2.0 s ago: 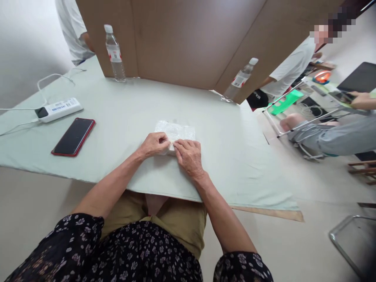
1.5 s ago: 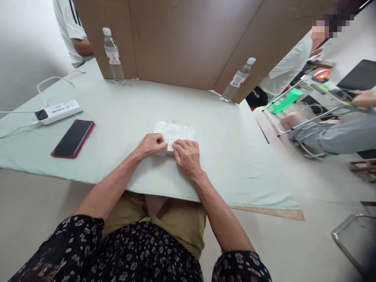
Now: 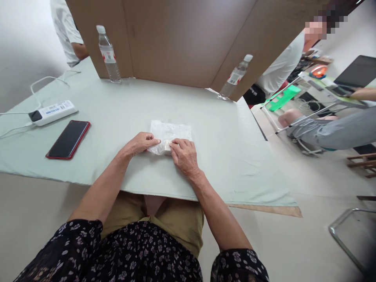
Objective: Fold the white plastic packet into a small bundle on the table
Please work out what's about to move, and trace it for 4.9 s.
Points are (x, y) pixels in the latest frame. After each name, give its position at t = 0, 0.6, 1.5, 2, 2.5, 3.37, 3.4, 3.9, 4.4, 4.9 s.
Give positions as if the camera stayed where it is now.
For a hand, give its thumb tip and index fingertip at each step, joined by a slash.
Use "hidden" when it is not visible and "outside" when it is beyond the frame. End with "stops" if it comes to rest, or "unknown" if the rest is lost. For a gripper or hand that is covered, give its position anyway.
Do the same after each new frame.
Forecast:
left hand: (161, 142)/(153, 145) (157, 142)/(151, 129) (161, 144)/(157, 144) (162, 142)/(160, 140) (167, 142)/(166, 141) (168, 146)/(171, 145) stops

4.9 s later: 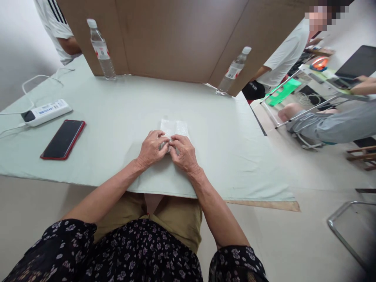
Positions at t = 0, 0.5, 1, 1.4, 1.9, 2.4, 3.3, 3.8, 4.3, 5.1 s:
right hand: (172, 146)/(167, 145) (172, 147)/(167, 144) (172, 146)/(167, 143) (172, 146)/(169, 143) (173, 147)/(170, 144) (172, 147)/(171, 141) (184, 143)/(189, 138) (183, 143)/(189, 136) (181, 140)/(188, 130) (175, 142)/(171, 132)

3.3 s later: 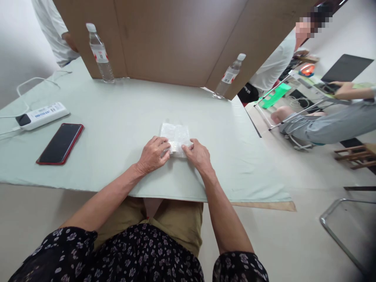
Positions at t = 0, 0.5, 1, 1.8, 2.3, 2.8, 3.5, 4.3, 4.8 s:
white plastic packet: (175, 140) (176, 140) (176, 140) (169, 136) (170, 136) (171, 140) (170, 139) (172, 150) (171, 154)
left hand: (168, 150)/(171, 149) (168, 150)/(172, 147) (169, 150)/(172, 148) (168, 150)/(170, 147) (169, 147)/(166, 147) (168, 149)/(168, 144) (170, 148)/(175, 143) (167, 150)/(165, 142) (163, 156)/(168, 144)
right hand: (183, 146)/(188, 141) (183, 146)/(188, 139) (181, 143)/(188, 134) (175, 146)/(171, 136) (173, 153)/(167, 136) (173, 137)/(174, 136) (168, 132)/(169, 134) (171, 148)/(165, 148) (172, 153)/(164, 148)

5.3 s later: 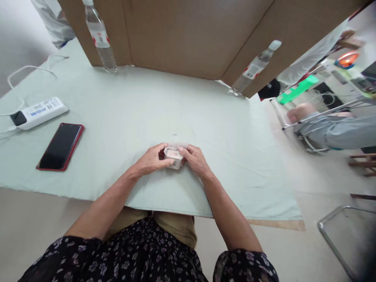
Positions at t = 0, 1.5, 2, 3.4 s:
left hand: (174, 161)/(175, 150) (176, 166)/(176, 155) (174, 163)/(179, 153) (175, 149)/(179, 149)
right hand: (178, 147)/(175, 152) (178, 156)/(178, 147) (174, 159)/(174, 154) (176, 156)/(171, 148)

